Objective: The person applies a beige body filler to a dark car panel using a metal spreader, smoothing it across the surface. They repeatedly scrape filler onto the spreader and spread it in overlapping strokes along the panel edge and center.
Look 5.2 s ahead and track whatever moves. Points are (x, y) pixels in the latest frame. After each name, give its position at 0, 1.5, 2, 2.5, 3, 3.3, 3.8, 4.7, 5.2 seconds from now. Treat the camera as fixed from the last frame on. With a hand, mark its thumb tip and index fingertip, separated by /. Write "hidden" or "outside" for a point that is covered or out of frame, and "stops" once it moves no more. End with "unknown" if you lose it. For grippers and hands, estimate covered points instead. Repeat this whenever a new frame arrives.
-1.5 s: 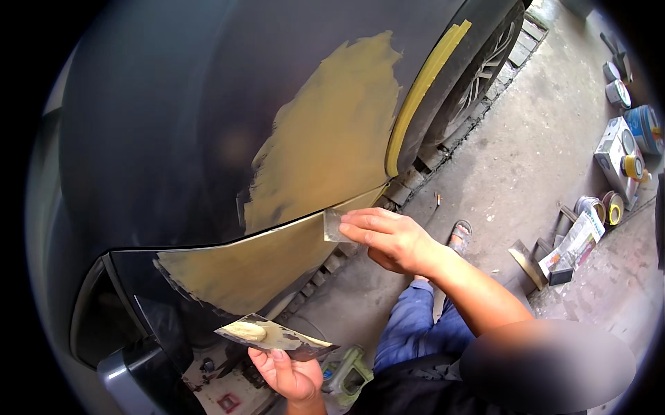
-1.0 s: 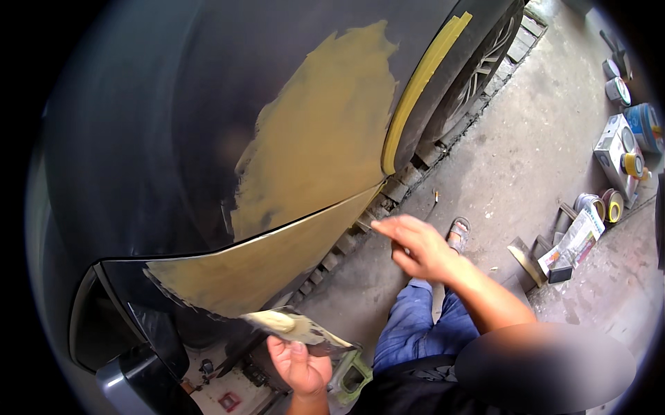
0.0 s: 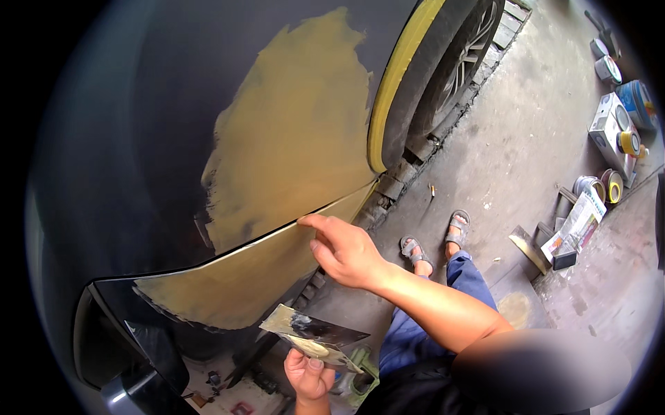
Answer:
metal palette blade with a blob of beige filler: (321, 353) (328, 319) (353, 300) (360, 273) (403, 298) (404, 282) (388, 272) (364, 256) (262, 292)
rectangular metal spreader: (312, 328) (326, 301) (356, 274) (434, 276) (428, 305) (425, 305) (392, 292) (390, 243) (374, 190)
left hand: (317, 360)/(308, 338) (323, 323)/(318, 301) (343, 306)/(347, 288) (356, 284)/(348, 270) (391, 313)/(395, 297) (381, 298)/(387, 286) unknown
right hand: (316, 243)/(304, 220) (361, 206)/(361, 185) (378, 238)/(374, 246) (443, 282)/(450, 258) (429, 301)/(431, 284) (431, 309)/(425, 295) (406, 306)/(388, 302) (405, 253)/(390, 250) (372, 204)/(372, 180)

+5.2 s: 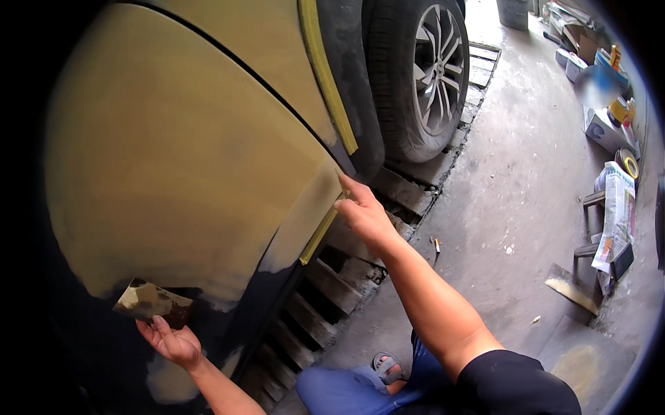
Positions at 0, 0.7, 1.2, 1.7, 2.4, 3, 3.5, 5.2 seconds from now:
rectangular metal spreader: (343, 187) (330, 175) (324, 167) (318, 190) (300, 221) (276, 267) (268, 289) (291, 262)
right hand: (339, 205)/(341, 177) (329, 193)/(333, 165) (320, 188)/(328, 160) (319, 211)/(320, 180) (299, 242)/(304, 210) (272, 289)/(275, 255) (267, 312)/(262, 280) (306, 282)/(278, 266)

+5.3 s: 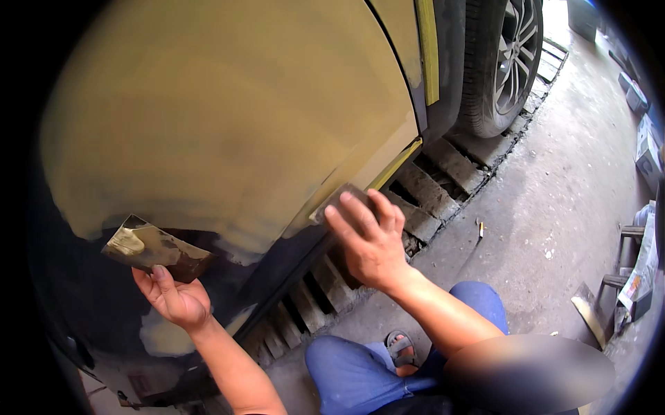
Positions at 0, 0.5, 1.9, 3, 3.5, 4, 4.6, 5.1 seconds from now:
metal palette blade with a blob of beige filler: (157, 249) (155, 249) (157, 246) (156, 245) (156, 243) (271, 255) (186, 257) (159, 270)
rectangular metal spreader: (342, 206) (364, 165) (316, 223) (300, 249) (312, 241) (325, 246) (392, 187) (404, 130)
left hand: (154, 270)/(137, 247) (156, 270)/(137, 248) (156, 268)/(138, 245) (153, 267)/(136, 243) (153, 265)/(136, 242) (273, 286)/(263, 259) (198, 287)/(179, 265) (162, 287)/(153, 268)
right hand: (355, 237)/(330, 211) (376, 203)/(351, 173) (331, 256)/(316, 222) (301, 277)/(293, 245) (308, 267)/(307, 232) (346, 283)/(330, 247) (392, 216)/(395, 178) (399, 149)/(409, 124)

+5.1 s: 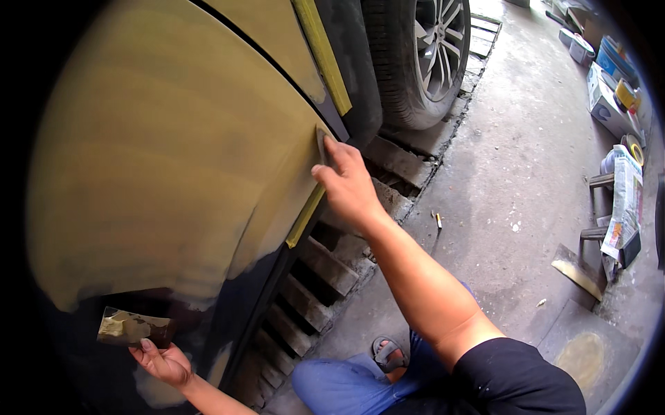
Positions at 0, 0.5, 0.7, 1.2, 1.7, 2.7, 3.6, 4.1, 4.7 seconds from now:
rectangular metal spreader: (322, 148) (321, 155) (321, 139) (319, 150) (322, 142) (259, 273) (248, 293) (264, 279) (272, 269)
right hand: (319, 169)/(328, 140) (323, 172)/(328, 145) (320, 162)/(328, 136) (322, 163)/(328, 138) (320, 163)/(327, 138) (254, 296)/(258, 261) (251, 317)/(248, 282) (265, 298)/(266, 265) (271, 290)/(274, 257)

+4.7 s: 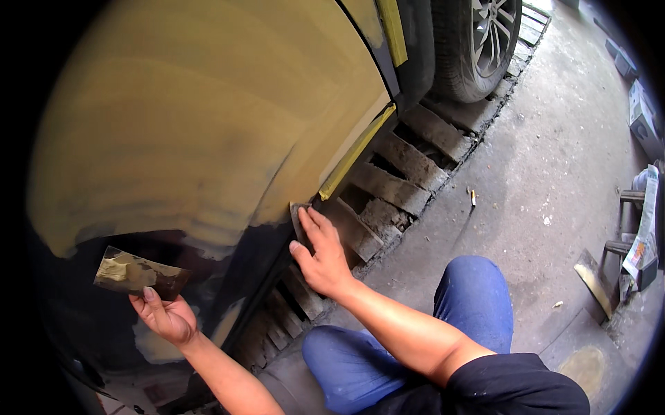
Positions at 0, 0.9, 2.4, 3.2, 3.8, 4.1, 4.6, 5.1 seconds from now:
metal palette blade with a blob of beige filler: (140, 274) (141, 275) (143, 271) (217, 310) (217, 327) (220, 330) (222, 329) (228, 329)
rectangular metal spreader: (299, 223) (330, 236) (259, 237) (329, 203) (282, 253) (306, 189) (303, 209) (276, 241)
left hand: (145, 292)/(133, 274) (145, 292)/(133, 273) (149, 289)/(136, 270) (219, 329)/(206, 305) (221, 342)/(208, 323) (224, 344)/(211, 325) (227, 344)/(213, 324) (232, 344)/(219, 324)
right hand: (295, 246)/(303, 210) (335, 205)/(317, 213) (245, 260)/(265, 226) (318, 230)/(329, 189) (282, 270)/(290, 232) (296, 222)/(315, 184) (295, 239)/(308, 200) (283, 261)/(287, 218)

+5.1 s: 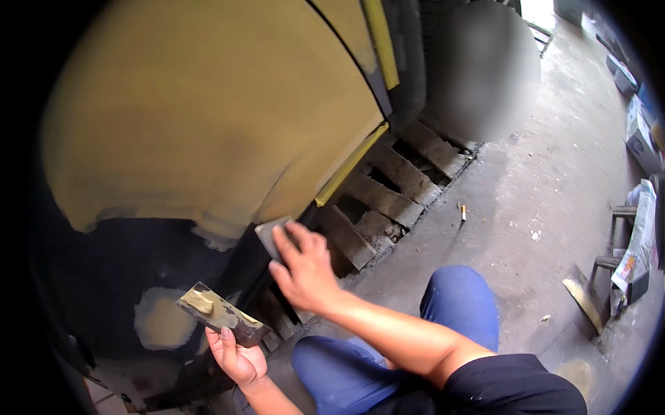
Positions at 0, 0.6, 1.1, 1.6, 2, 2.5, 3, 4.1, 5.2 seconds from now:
metal palette blade with a blob of beige filler: (223, 314) (238, 312) (266, 239) (262, 243) (285, 293) (282, 302) hidden (285, 299) (285, 304)
rectangular metal spreader: (274, 238) (308, 206) (363, 236) (347, 227) (379, 131) (366, 127) (373, 118) (368, 124) (311, 195)
left hand: (225, 329)/(215, 309) (240, 328)/(227, 304) (267, 261)/(259, 239) (265, 269)/(257, 248) (282, 307)/(280, 287) (278, 313)/(279, 295) unknown
right hand: (279, 257)/(286, 218) (304, 227)/(315, 190) (373, 273)/(360, 241) (364, 255)/(358, 224) (375, 142)/(380, 126) (364, 139)/(375, 123) (369, 133)/(379, 118) (363, 138)/(372, 123) (303, 214)/(315, 190)

